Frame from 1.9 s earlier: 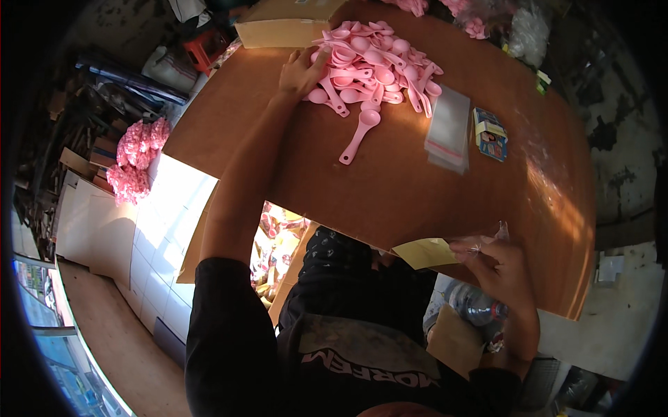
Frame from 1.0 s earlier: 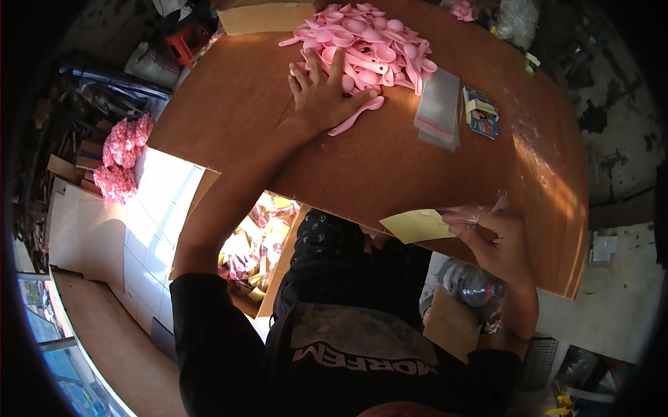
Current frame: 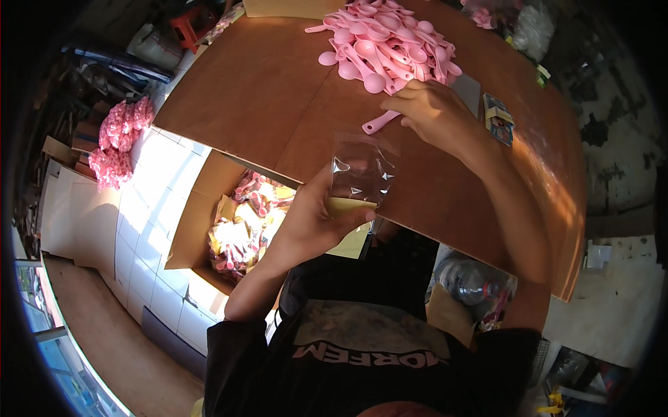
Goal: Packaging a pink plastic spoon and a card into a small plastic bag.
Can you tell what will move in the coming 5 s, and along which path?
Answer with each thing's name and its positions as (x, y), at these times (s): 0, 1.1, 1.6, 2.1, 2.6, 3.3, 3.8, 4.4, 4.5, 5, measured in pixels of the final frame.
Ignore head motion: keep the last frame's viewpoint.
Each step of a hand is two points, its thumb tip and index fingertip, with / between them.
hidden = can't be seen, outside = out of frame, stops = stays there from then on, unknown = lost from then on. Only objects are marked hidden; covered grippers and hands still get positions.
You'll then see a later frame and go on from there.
clear plastic bag: (357, 193) (412, 211) (432, 203) (435, 191) (484, 159) (468, 226) (490, 184) (482, 159) (485, 156) (431, 174)
card with yellow back: (350, 227) (400, 237) (414, 236) (422, 230) hidden hidden (473, 199) (476, 185) (482, 182) (424, 194)
pink plastic spoon: (386, 118) (489, 167) (498, 157) (462, 191) (481, 166) (479, 180) (477, 190) (480, 161) (481, 159) (423, 157)
left hand: (373, 215)/(365, 165) (421, 231)/(426, 181) (429, 216)/(434, 213) (437, 208)/(441, 182) (452, 186)/(448, 129) (459, 211)/(473, 199) (466, 167)/(476, 140) (473, 164)/(461, 86) (470, 179)/(474, 111) (424, 156)/(430, 138)
right hand: (406, 115)/(390, 103) (503, 160)/(510, 125) (495, 155)/(526, 122) (477, 173)/(476, 153) (506, 168)/(502, 150) (500, 199)/(509, 197) (556, 154)/(559, 145) (506, 151)/(507, 139) (505, 152)/(503, 140) (461, 162)/(455, 146)

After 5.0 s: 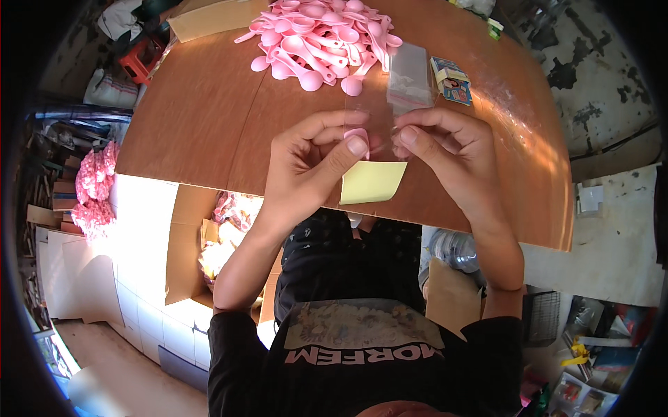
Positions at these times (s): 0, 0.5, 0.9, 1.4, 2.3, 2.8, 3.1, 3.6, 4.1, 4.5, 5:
clear plastic bag: (375, 158) (358, 168) (371, 173) (350, 227) hidden hidden hidden hidden hidden hidden hidden
card with yellow back: (372, 181) (356, 193) (366, 188) (344, 240) hidden hidden hidden hidden hidden hidden hidden
pink plastic spoon: (357, 143) (341, 140) (358, 140) (330, 212) hidden hidden hidden hidden hidden hidden hidden
clear plastic bag: hidden hidden hidden hidden (411, 81) (415, 80) (423, 86) (403, 101) (397, 114) (380, 129) (377, 120)
blue picture card with yellow back: hidden hidden hidden hidden hidden (462, 74) (462, 74) (452, 86) (473, 105) (456, 147) (409, 162)
left hand: (361, 141)/(365, 120) (323, 128)/(341, 112) (335, 127)/(354, 129) (330, 234)/(332, 207) (384, 170)/(397, 156) (393, 98)/(412, 70) (411, 80)/(412, 67) (402, 86)/(401, 80) (394, 92)/(400, 79) (375, 105)/(362, 76) (387, 116)/(365, 82)
right hand: (404, 137)/(396, 122) (395, 136)/(384, 122) (411, 145)/(396, 138) (423, 186)/(429, 140) (436, 94)/(435, 93) (433, 92)/(431, 92) (454, 88)/(455, 89) (460, 88)/(474, 96) (488, 107)/(489, 114) (480, 164)/(481, 150) (435, 181)/(435, 162)

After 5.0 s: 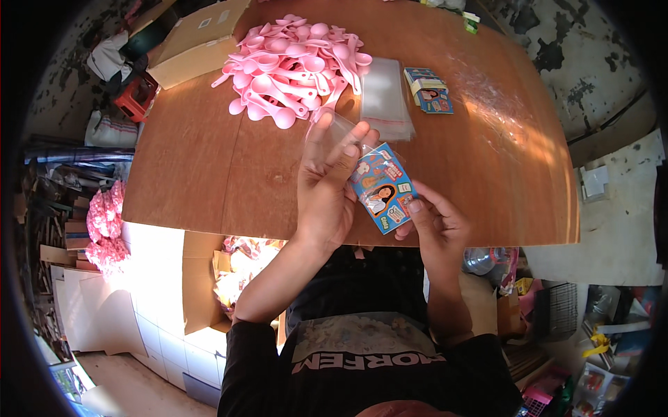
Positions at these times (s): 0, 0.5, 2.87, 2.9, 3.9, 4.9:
clear plastic bag: (347, 151) (353, 160) (253, 199) (254, 198) (280, 174) (272, 168)
blue picture card with yellow back: (383, 189) (403, 185) (224, 197) (225, 195) (246, 168) (242, 166)
pink plastic spoon: (332, 102) (332, 102) (324, 103) (325, 104) (358, 206) (375, 209)
left hand: (352, 148)/(329, 114) (341, 150)/(315, 120) (223, 185)/(236, 160) (223, 183)/(236, 159) (242, 151)/(247, 140) (237, 141)/(250, 136)
right hand: (413, 203)/(412, 183) (427, 203)/(427, 183) (351, 98)/(339, 93) (351, 99)/(340, 93) (394, 203)/(392, 189) (417, 249)/(414, 222)

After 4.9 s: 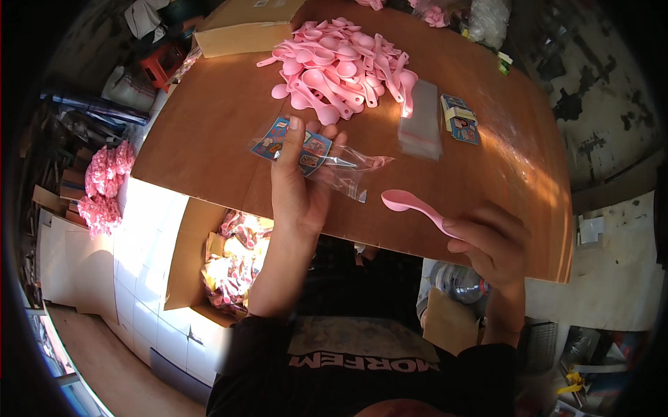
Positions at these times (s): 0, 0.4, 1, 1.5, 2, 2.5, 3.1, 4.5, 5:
clear plastic bag: (318, 156) (360, 180) (490, 155) (452, 212) (443, 219) (452, 225) (433, 181) (436, 162) (418, 176)
blue picture card with yellow back: (292, 146) (327, 156) (467, 148) (434, 231) (432, 244) (429, 260) (422, 206) hidden (410, 201)
pink plastic spoon: (424, 210) (394, 191) (507, 155) (486, 176) (460, 200) (431, 226) (417, 187) (432, 174) (411, 169)
left hand: (295, 121)/(303, 120) (343, 140)/(348, 133) (356, 167)/(349, 140) (451, 203)/(456, 176) (437, 198)/(450, 183) (420, 210)/(434, 181) (407, 166)/(409, 143) (422, 184)/(412, 120) (411, 178)/(414, 159)
right hand: (440, 255)/(443, 230) (429, 225)/(423, 208) (540, 164)/(539, 158) (476, 197)/(472, 193) (471, 191)/(473, 180) (598, 200)/(591, 197) (536, 159)/(530, 144) (458, 165)/(459, 154) (438, 175)/(433, 159)

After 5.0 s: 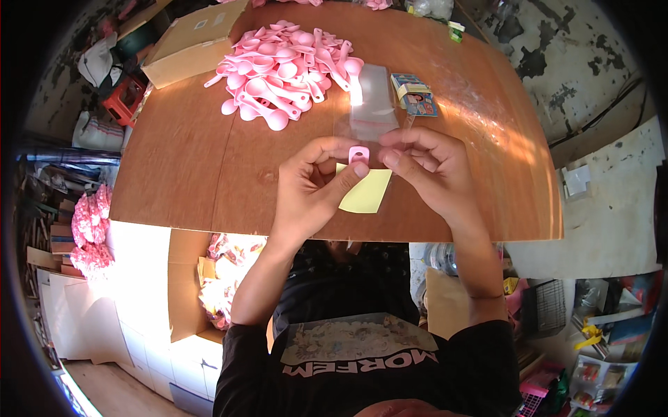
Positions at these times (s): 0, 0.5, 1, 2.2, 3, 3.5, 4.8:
clear plastic bag: (367, 162) (366, 176) (365, 196) hidden hidden hidden hidden
blue picture card with yellow back: (364, 190) (365, 202) (359, 212) hidden hidden hidden hidden
clear plastic bag: hidden hidden hidden (374, 103) (379, 97) (328, 182) (282, 156)
left hand: (361, 165)/(360, 146) (343, 159)/(351, 144) (333, 169)/(345, 157) (255, 288)/(252, 271) (352, 110)/(356, 113) (331, 161)/(329, 139) (293, 154)/(278, 125)
right hand: (388, 156)/(382, 141) (389, 160)/(385, 146) (396, 167)/(387, 161) (410, 119)/(408, 113) (412, 84)/(410, 81) (373, 100)/(377, 91) (438, 108)/(445, 116)

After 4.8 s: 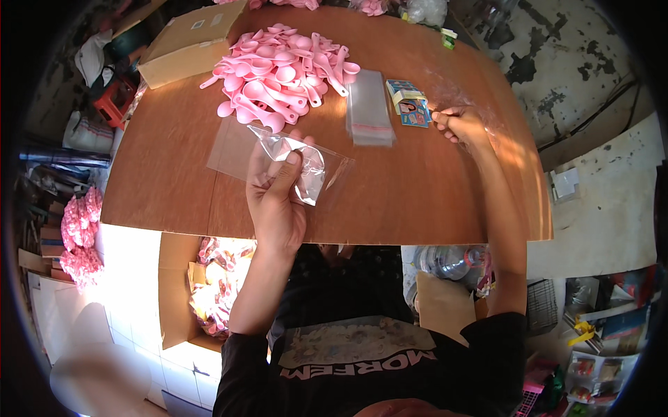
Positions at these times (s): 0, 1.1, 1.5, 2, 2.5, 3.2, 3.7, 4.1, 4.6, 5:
clear plastic bag: (280, 160) (288, 159) (293, 159) (290, 159) (316, 185) (317, 182) (318, 180) (325, 198) (337, 176) (329, 166)
blue picture card with yellow back: (413, 111) (437, 138) (383, 187) (381, 190) (369, 188) (366, 190) (358, 206) (358, 197) (340, 177) (344, 174)
left hand: (293, 157)/(277, 128) (313, 156)/(283, 123) (314, 153)/(282, 119) (317, 159)/(263, 118) (328, 167)/(266, 122) unknown
right hand: (431, 114)/(438, 122) (444, 142)/(444, 138) (400, 177)/(391, 166) (397, 181)/(388, 168) (386, 182)/(380, 167) (386, 187)/(381, 172) (376, 199)/(384, 163) (371, 195)/(382, 156) (368, 195)/(375, 160) (368, 186)/(368, 169)

